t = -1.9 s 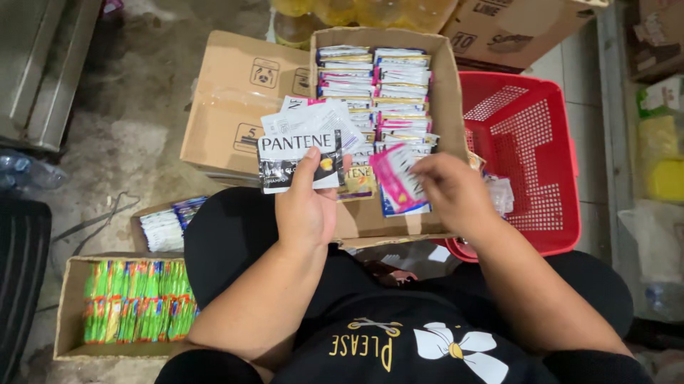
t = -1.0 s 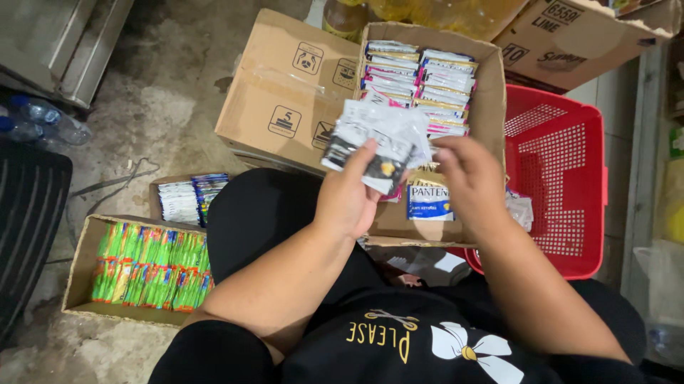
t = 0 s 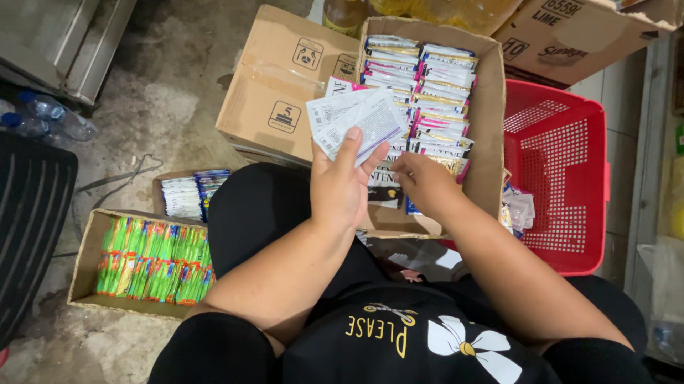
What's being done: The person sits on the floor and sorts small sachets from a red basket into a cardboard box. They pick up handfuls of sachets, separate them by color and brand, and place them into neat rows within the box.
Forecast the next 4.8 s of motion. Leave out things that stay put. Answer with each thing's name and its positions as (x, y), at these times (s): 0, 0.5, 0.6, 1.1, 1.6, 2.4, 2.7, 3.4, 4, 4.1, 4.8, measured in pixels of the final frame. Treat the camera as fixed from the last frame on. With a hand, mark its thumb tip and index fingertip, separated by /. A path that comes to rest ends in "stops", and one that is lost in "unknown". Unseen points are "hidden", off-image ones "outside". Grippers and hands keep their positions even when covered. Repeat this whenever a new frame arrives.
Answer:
black Pantene sachet: (385, 186) (391, 199) (391, 199) (391, 199) hidden hidden hidden hidden hidden hidden hidden
handful of Pantene sachets: (356, 123) (389, 137) (392, 142) (391, 136) (354, 117) (384, 133) (362, 127) (377, 130) (407, 192) (393, 198) (389, 210)
gold Pantene sachet: hidden hidden hidden (449, 131) (384, 201) (387, 199) (387, 199) hidden hidden hidden hidden
black Pantene sachet: hidden hidden hidden hidden hidden (461, 143) (428, 158) (387, 212) hidden hidden hidden
blue Pantene sachet: (414, 205) (414, 205) (414, 205) (414, 205) (414, 205) (414, 205) (414, 205) (414, 205) (414, 205) (417, 200) (429, 183)
left hand: (353, 133)/(340, 111) (389, 147)/(373, 124) (387, 147)/(380, 127) (368, 139)/(374, 129) (329, 132)/(334, 115) (370, 138)/(380, 126) (349, 134)/(358, 117) (366, 140)/(374, 125) (399, 187)/(409, 173) (392, 159)/(386, 129) (391, 157)/(385, 125)
right hand: (395, 177)/(397, 169) (424, 167)/(436, 132) (433, 171)/(422, 150) (474, 145)/(474, 142) (399, 199)/(396, 196) (464, 161)/(458, 142) (448, 165)/(448, 155) (408, 207)/(405, 198) (428, 192)/(420, 176) (412, 199)/(407, 192) (428, 208)/(424, 206)

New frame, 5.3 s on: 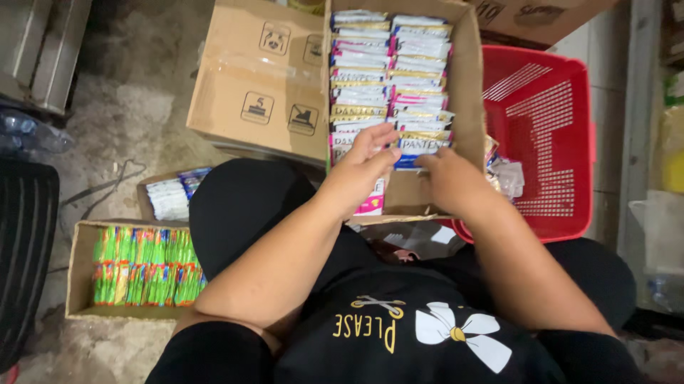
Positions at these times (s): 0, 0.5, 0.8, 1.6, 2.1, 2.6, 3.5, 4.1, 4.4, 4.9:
blue Pantene sachet: (418, 153) (423, 156) (419, 156) (419, 157) (407, 166) stops
handful of mixed sachets: hidden hidden hidden hidden hidden hidden (432, 196) (443, 208) (463, 169) (468, 170)
left hand: (397, 153)/(392, 125) (403, 132)/(382, 116) (408, 132)/(383, 113) (411, 141)/(386, 108) (398, 193)/(403, 155) (409, 196)/(408, 160) (420, 223)/(432, 210) (420, 229)/(430, 213) (425, 230)/(436, 205) (440, 200)/(444, 159)
right hand: (425, 181)/(420, 164) (419, 193)/(415, 163) (410, 196)/(409, 159) (408, 195)/(409, 159) (415, 188)/(414, 162) (515, 163)/(522, 145) (437, 222)/(430, 183) (436, 217)/(434, 210) (458, 184)/(465, 172) (480, 184)/(474, 166)

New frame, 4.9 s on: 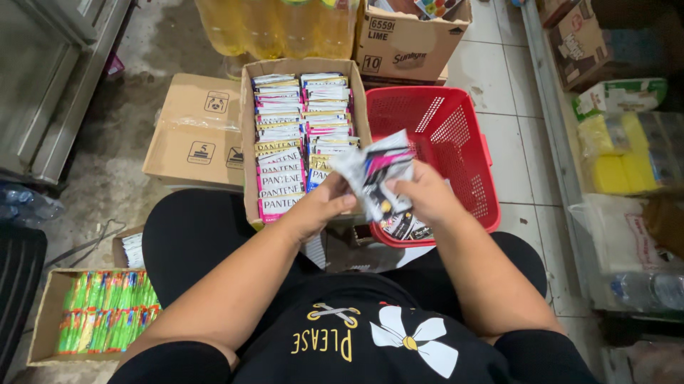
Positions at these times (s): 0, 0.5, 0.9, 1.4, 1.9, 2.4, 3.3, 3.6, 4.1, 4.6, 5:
handful of mixed sachets: (376, 174) (345, 195) (342, 197) (342, 192) (310, 173) (222, 146) (254, 162) (258, 163) (281, 172) (281, 182) (295, 176)
black Pantene sachet: hidden (354, 195) (354, 190) (366, 186) (380, 168) (370, 161) (325, 195) (330, 181) (332, 181) hidden hidden
pink Pantene sachet: hidden hidden hidden hidden (318, 167) (229, 140) (260, 155) (264, 157) (290, 167) (314, 165) (336, 151)
blue Pantene sachet: hidden hidden hidden hidden hidden hidden hidden hidden hidden (290, 187) (305, 180)
left hand: (352, 199)/(358, 169) (351, 191)/(356, 179) (349, 196)/(354, 181) (352, 186)/(360, 177) (318, 163)/(336, 151) (225, 136)/(241, 122) (255, 149)/(270, 136) (261, 151)/(277, 142) (284, 162)/(290, 150) (301, 175)/(306, 161) (311, 167)/(312, 153)
right hand: (389, 184)/(383, 170) (352, 200)/(349, 176) (360, 189)/(363, 182) (370, 181)/(372, 179) (394, 171)/(397, 163) (384, 158)/(384, 150) (329, 206)/(330, 195) (336, 200)/(334, 186) (330, 193)/(330, 185) (322, 173)/(326, 171) (351, 158)/(358, 143)

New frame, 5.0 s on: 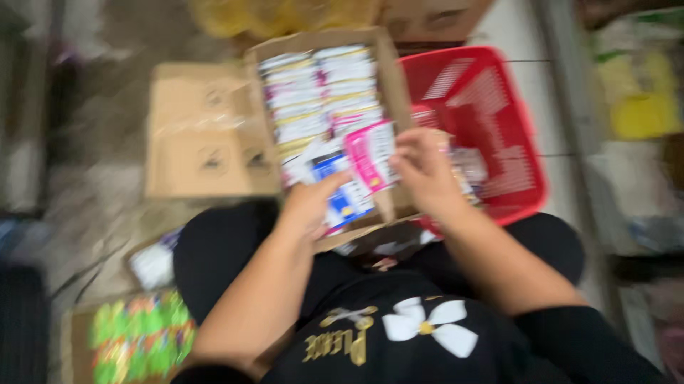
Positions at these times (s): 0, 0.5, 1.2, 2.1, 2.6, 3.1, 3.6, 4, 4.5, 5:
handful of mixed sachets: (331, 187) (321, 190) (324, 187) (316, 183) (310, 181) (315, 192) (323, 190) (298, 176) (300, 177) (310, 181)
pink Pantene sachet: (373, 156) (359, 183) (366, 180) (370, 201) (370, 201) hidden hidden hidden hidden hidden
blue Pantene sachet: (342, 190) (330, 196) (333, 191) (368, 164) (384, 159) (365, 202) (366, 199) (366, 195) hidden hidden
black Pantene sachet: hidden hidden hidden (325, 188) (318, 188) (323, 197) (340, 194) (368, 164) (361, 198) (364, 204)
left hand: (348, 175)/(344, 159) (330, 181)/(339, 165) (334, 176)/(334, 158) (330, 178)/(332, 159) (320, 174)/(330, 158) (319, 180)/(321, 161) (344, 182)/(339, 160) (310, 172)/(311, 151) (310, 173)/(311, 151) (324, 179)/(323, 155)
right hand: (390, 161)/(396, 144) (368, 178)/(363, 175) (371, 166)/(364, 160) (381, 168)/(386, 159) (405, 161)/(402, 154) (380, 192)/(368, 191) (363, 192)/(364, 185) (391, 164)/(395, 154) (381, 194)/(372, 196) (374, 182)/(364, 171)

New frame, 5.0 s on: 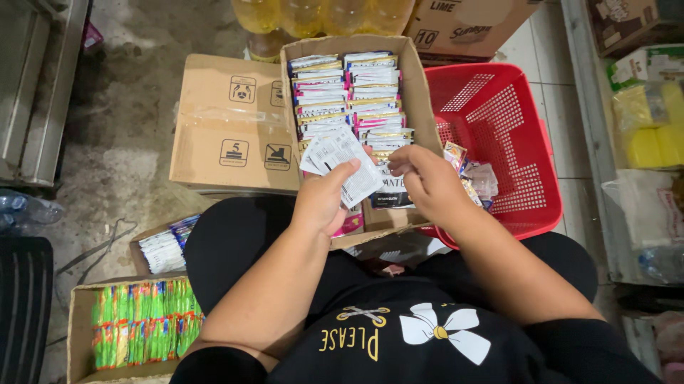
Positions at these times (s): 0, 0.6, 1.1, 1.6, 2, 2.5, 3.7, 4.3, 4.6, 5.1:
handful of mixed sachets: (341, 165) (345, 168) (336, 162) (354, 169) (339, 165) (342, 166) (346, 167) (345, 163) (360, 170) (339, 164)
black Pantene sachet: hidden (419, 126) (381, 169) (399, 190) (407, 187) (394, 194) (400, 212) stops
black Pantene sachet: hidden hidden hidden hidden hidden hidden (397, 168) (392, 183) (392, 180) (390, 195)
left hand: (355, 164)/(356, 141) (360, 157)/(365, 142) (366, 166)/(366, 143) (382, 183)/(383, 164) (354, 162)/(351, 142) (357, 163)/(357, 143) (377, 173)/(380, 151) (368, 163)/(384, 149) (386, 186)/(384, 150) (360, 160)/(367, 140)
right hand: (403, 174)/(395, 161) (426, 158)/(433, 150) (414, 181)/(413, 168) (408, 192)/(402, 169) (418, 190)/(407, 169) (412, 196)/(397, 196) (424, 171)/(421, 166) (413, 178)/(415, 160) (410, 178)/(424, 138) (410, 193)/(401, 179)

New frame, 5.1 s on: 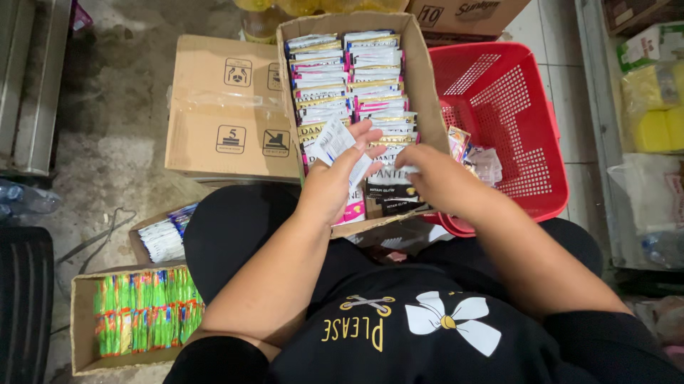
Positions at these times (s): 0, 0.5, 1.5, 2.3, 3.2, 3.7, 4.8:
handful of mixed sachets: (339, 150) (351, 156) (408, 130) (397, 171) (394, 191) (405, 193) (405, 193)
black Pantene sachet: (391, 181) (399, 197) (403, 196) (403, 196) hidden hidden hidden
handful of assorted sachets: hidden hidden hidden hidden hidden (480, 159) (492, 130)
left hand: (360, 146)/(367, 125) (363, 160)/(377, 137) (362, 148)/(373, 141) (364, 150)/(359, 120) (347, 144)/(345, 121) (315, 132)/(318, 113) (337, 140)/(339, 116)
right hand: (412, 179)/(402, 165) (406, 186)/(405, 180) (425, 154)/(430, 145) (413, 168)/(410, 153) (397, 181)/(392, 163) (470, 182)/(480, 154) (497, 133)/(491, 110)

